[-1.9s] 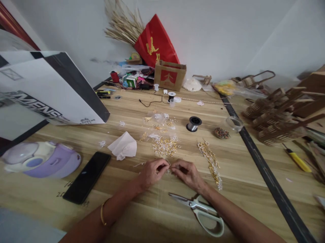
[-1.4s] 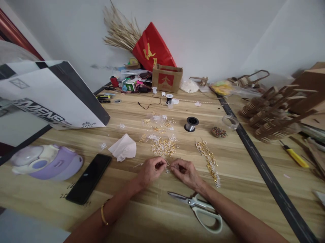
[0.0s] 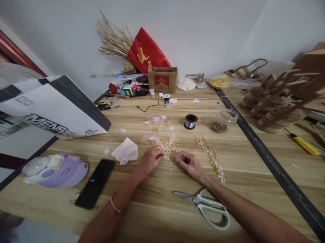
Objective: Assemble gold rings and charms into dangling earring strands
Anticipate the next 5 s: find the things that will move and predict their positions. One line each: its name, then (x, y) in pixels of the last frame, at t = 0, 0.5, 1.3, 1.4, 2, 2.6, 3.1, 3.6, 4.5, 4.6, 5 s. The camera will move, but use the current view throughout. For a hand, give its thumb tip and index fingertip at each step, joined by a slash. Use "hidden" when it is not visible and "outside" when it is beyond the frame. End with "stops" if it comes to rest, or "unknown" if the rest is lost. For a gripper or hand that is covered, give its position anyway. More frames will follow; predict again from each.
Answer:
tiny gold ring: hidden hidden hidden hidden hidden (167, 154) (169, 159) (171, 162) stops
left hand: (163, 156)/(165, 158) (167, 155)/(167, 156) (167, 155)/(167, 158) (167, 155)/(168, 157) (168, 156)/(168, 158) (166, 154)/(168, 156) (171, 161)/(170, 160) (173, 164)/(170, 162) stops

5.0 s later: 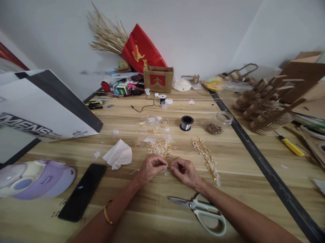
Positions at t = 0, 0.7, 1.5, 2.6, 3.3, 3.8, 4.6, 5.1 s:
right hand: (171, 168)/(172, 170) (171, 168)/(172, 170) (171, 170)/(171, 171) (169, 170)/(170, 169) (168, 172)/(170, 170) (168, 174)/(172, 170) (170, 169)/(169, 171) (172, 166)/(172, 170)

